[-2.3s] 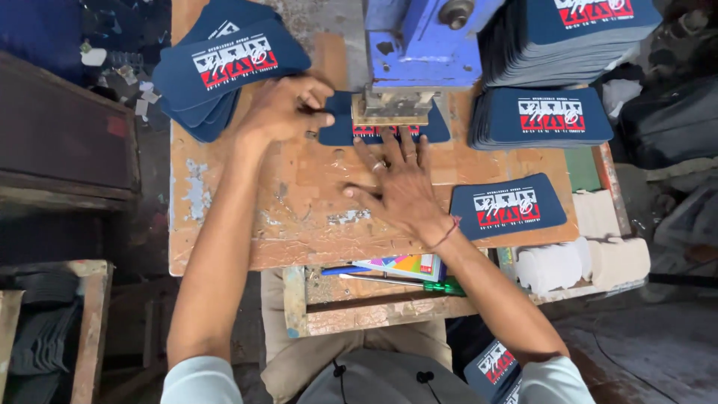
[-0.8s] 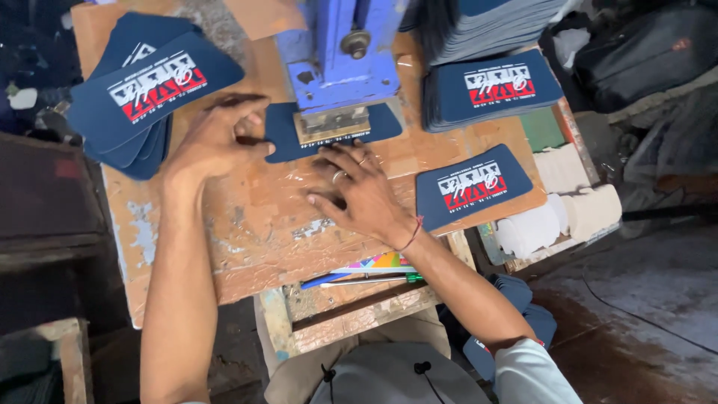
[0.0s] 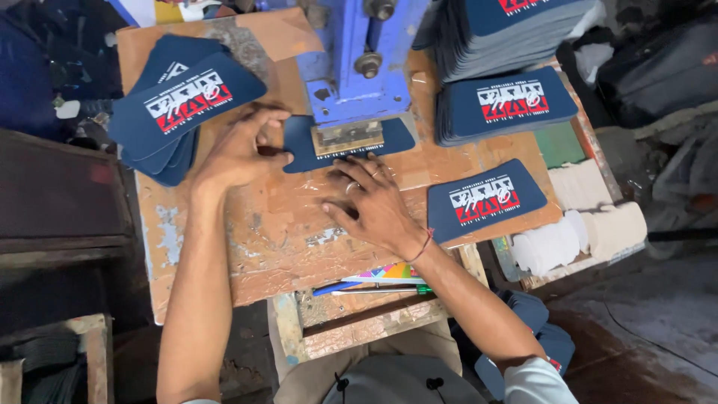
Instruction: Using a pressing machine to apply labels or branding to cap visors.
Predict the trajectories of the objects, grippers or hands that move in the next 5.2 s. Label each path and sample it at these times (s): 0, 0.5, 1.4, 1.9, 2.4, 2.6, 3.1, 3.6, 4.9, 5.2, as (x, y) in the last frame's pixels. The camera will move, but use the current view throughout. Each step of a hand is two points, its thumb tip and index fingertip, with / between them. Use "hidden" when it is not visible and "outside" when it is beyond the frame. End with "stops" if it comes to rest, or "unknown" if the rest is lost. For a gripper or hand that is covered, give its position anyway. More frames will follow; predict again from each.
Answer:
navy visor with red and white print: (348, 140) (348, 140) (348, 140) (348, 140) (348, 140) (348, 140) (348, 140) (339, 135) (215, 84) (215, 84)
navy visor with red and white print: (485, 200) (485, 200) (491, 198) (375, 199) (373, 199) (376, 199) (382, 199) (366, 173) (347, 138) (347, 142)
left hand: (287, 163)/(285, 115) (296, 159)/(286, 119) (291, 139)/(281, 121) (273, 130)/(266, 97) (275, 121)/(274, 100) (279, 118)/(277, 102) (297, 148)/(292, 119) (297, 132)/(291, 110) (292, 155)/(288, 113) (292, 155)/(288, 117)
right hand: (327, 208)/(331, 179) (323, 209)/(326, 181) (398, 234)/(396, 204) (360, 236)/(360, 211) (364, 231)/(362, 210) (366, 232)/(364, 210) (367, 234)/(366, 212) (320, 265)/(321, 206) (317, 222)/(316, 178) (316, 225)/(320, 178)

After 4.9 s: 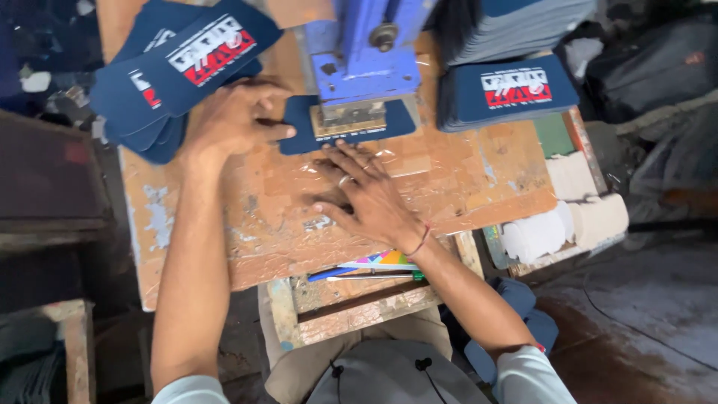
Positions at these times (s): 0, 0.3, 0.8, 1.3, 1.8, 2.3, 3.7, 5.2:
navy visor with red and white print: (348, 121) (347, 126) (347, 126) (347, 128) (145, 16) outside (5, 27) outside
left hand: (291, 137)/(287, 93) (291, 137)/(288, 97) (291, 140)/(284, 99) (295, 138)/(287, 106) (80, 54)/(73, 37) (59, 61)/(36, 34) (76, 98)/(26, 90) (66, 75)/(31, 45)
right hand: (318, 208)/(317, 162) (317, 211)/(321, 162) (320, 211)/(323, 165) (320, 217)/(319, 171) (321, 200)/(318, 193) (313, 200)/(322, 194) (351, 174)/(353, 168) (338, 178)/(343, 171)

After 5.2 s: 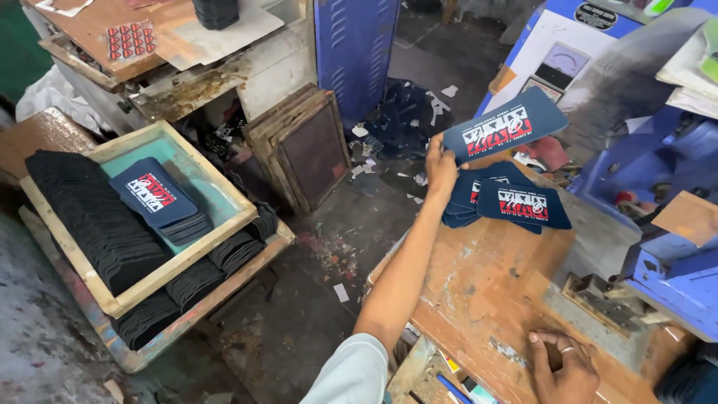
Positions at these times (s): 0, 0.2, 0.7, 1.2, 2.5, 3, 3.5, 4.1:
navy visor with red and white print: (500, 128) (502, 130) (495, 128) (474, 122) (473, 114) hidden hidden (488, 130)
left hand: (449, 153)/(452, 134) (451, 154)/(454, 135) (447, 156)/(448, 139) (446, 158)/(439, 138) (432, 130)/(431, 133) unknown
right hand: (536, 336)/(542, 335) (538, 338)/(544, 336) (540, 337)/(545, 336) (538, 345)/(544, 340) outside outside outside outside

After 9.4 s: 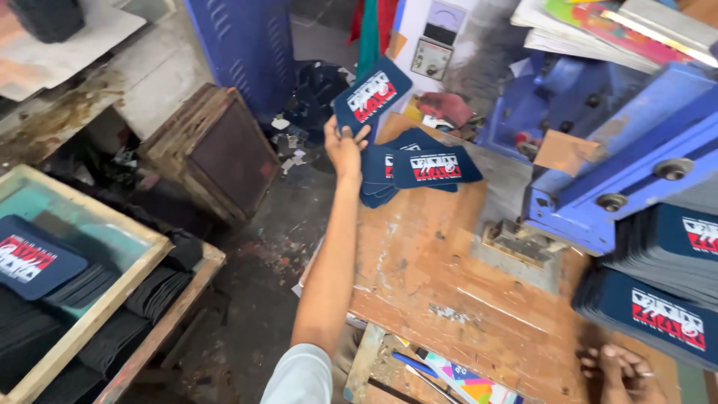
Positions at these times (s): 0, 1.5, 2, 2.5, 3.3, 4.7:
navy visor with red and white print: (371, 95) (240, 68) (240, 68) (240, 68) hidden hidden
left hand: (347, 127)/(342, 112) (369, 122)/(369, 123) (417, 190)/(408, 164) (238, 285)/(221, 274) (391, 294)/(382, 293) (393, 295)/(383, 293)
right hand: (612, 351)/(611, 358) (605, 351)/(602, 349) (595, 350)/(593, 349) (611, 367)/(609, 365) (588, 362)/(592, 358) (671, 352)/(711, 377)

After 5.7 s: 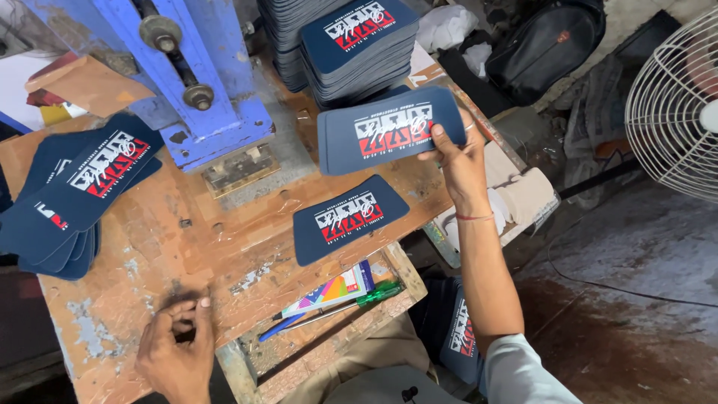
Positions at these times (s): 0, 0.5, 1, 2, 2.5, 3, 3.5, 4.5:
navy visor with red and white print: (394, 130) (316, 210) (279, 222) (281, 233) (294, 218) (262, 208) (255, 173) (252, 170)
navy visor with red and white print: (385, 134) (309, 215) (267, 228) (267, 237) (199, 292) stops
left hand: (202, 300)/(189, 308) (234, 287)/(203, 253) (204, 275)/(196, 255) (200, 283)/(192, 275) (133, 350)/(126, 335) (123, 325)/(89, 311) (197, 219)/(200, 200) (195, 218)/(197, 202)
right hand: (434, 125)/(434, 107) (354, 192)/(351, 169) (324, 207)/(316, 187) (327, 215)/(322, 196) (332, 204)/(327, 186) (260, 279)/(248, 234) (238, 251)/(229, 205) (251, 243)/(244, 207)

